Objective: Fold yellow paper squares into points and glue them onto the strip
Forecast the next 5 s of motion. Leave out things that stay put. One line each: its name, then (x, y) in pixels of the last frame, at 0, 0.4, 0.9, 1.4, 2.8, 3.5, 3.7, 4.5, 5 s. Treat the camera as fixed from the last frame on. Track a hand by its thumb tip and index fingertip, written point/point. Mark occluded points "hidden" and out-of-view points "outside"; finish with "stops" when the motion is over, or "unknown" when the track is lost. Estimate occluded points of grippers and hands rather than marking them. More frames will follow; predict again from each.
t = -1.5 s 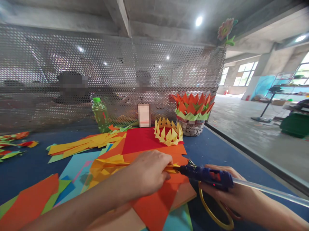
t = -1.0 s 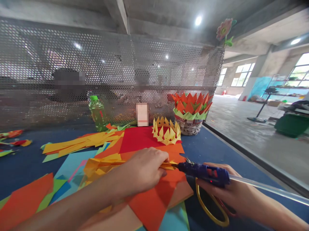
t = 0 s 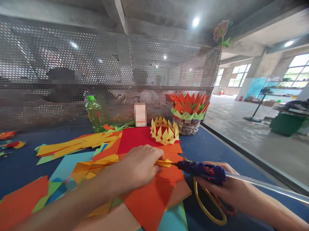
blue hot glue gun: (206, 171) (206, 171) (204, 176) (205, 172) (209, 168) (205, 176) (205, 175) (224, 151) (234, 162)
strip of yellow paper points: (112, 162) (112, 162) (113, 166) (111, 164) (106, 164) (106, 173) (106, 172) (110, 160) (112, 166)
left hand: (156, 167)/(158, 168) (156, 166)/(159, 167) (159, 171)/(160, 174) (157, 168)/(157, 171) (157, 164)/(156, 164) (160, 172)/(160, 174) (159, 171)/(158, 171) (159, 169)/(154, 168) (164, 170)/(154, 167)
right hand: (200, 178)/(199, 167) (200, 178)/(199, 167) (196, 182)/(198, 185) (198, 181)/(197, 179) (201, 176)/(202, 169) (197, 183)/(198, 181) (196, 181)/(204, 188) (220, 156)/(224, 153) (238, 167)/(235, 158)

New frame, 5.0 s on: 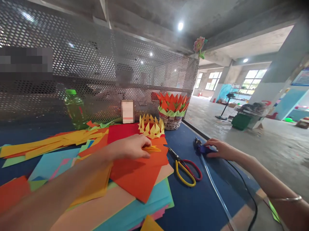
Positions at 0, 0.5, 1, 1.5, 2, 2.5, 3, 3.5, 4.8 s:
strip of yellow paper points: (107, 157) (97, 158) (97, 157) (97, 158) (114, 155) (118, 161) (118, 161) (117, 160) (116, 158)
folded yellow paper point: (151, 225) (151, 225) outside (173, 138) (167, 149) (167, 154) stops
left hand: (153, 157)/(145, 155) (153, 163)/(150, 159) (156, 164)/(155, 160) (153, 157)/(150, 155) (155, 161)/(151, 162) (160, 169)/(154, 167) (160, 169)/(156, 167) (160, 170)/(156, 168) (160, 167)/(155, 168)
right hand: (206, 151)/(204, 145) outside/(162, 230) outside (174, 141)/(173, 142) (170, 150)/(170, 154) (170, 155)/(169, 158) (169, 157)/(168, 161) (169, 158)/(169, 162) (168, 159)/(171, 164)

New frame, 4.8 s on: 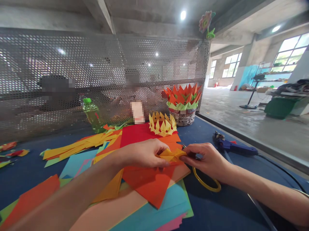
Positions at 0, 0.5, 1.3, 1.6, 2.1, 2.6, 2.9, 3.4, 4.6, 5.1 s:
strip of yellow paper points: (124, 158) (124, 158) (123, 158) (119, 155) (115, 156) (116, 160) (116, 162) (120, 163) (118, 165) (116, 160)
folded yellow paper point: (178, 154) (178, 154) (183, 156) (184, 157) (184, 160) (186, 161) (185, 163) (185, 163) (185, 167) (185, 160)
left hand: (171, 167)/(167, 168) (173, 161)/(164, 168) (175, 160)/(167, 166) (174, 162)/(168, 168) (172, 161)/(165, 171) (175, 165)/(166, 172) (175, 168)/(168, 172) (174, 164)/(171, 171) (174, 169)/(171, 171) (167, 162)/(166, 164)
right hand: (181, 158)/(185, 163) (182, 158)/(185, 162) (183, 158)/(182, 158) (183, 160)/(182, 160) (179, 166)/(176, 158) (179, 166)/(180, 169) (179, 167)/(181, 171) (179, 167)/(180, 169) (177, 169)/(180, 173) (179, 163)/(181, 166)

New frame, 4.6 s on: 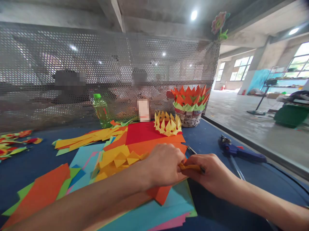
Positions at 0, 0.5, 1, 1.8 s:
strip of yellow paper points: (125, 160) (124, 155) (129, 143) (154, 150)
folded yellow paper point: (191, 167) (190, 160) (186, 158) (180, 151)
left hand: (179, 168)/(176, 171) (172, 161)/(171, 163) (172, 157)/(167, 155) (166, 137)/(165, 132)
right hand: (182, 169)/(184, 173) (184, 163)/(185, 166) (182, 163)/(182, 158) (191, 152)/(186, 147)

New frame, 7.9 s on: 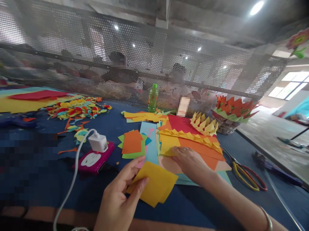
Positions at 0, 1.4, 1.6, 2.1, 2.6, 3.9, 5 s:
yellow paper square: (154, 184) (198, 161) stops
yellow paper square: (168, 142) (176, 141) (174, 140) (172, 136) hidden (209, 172) (209, 172)
yellow paper square: hidden hidden hidden hidden hidden (169, 136) (199, 168)
left hand: (148, 176)/(143, 160) (179, 151)/(177, 145) (178, 147)/(178, 139) (171, 140)/(169, 137) unknown
right hand: (171, 158)/(171, 153) (200, 177)/(200, 161) (205, 186)/(204, 163) (205, 187)/(205, 166) (206, 186)/(205, 165) (210, 193)/(202, 174) (206, 191)/(202, 176)

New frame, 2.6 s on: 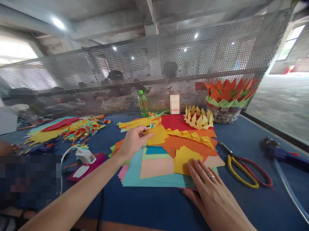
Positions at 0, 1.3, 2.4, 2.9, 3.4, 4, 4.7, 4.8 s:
yellow paper square: hidden (157, 139) (181, 168) (175, 168) stops
right hand: (185, 188)/(189, 164) (184, 195)/(185, 174) (185, 193)/(185, 176) (184, 195)/(181, 177) stops

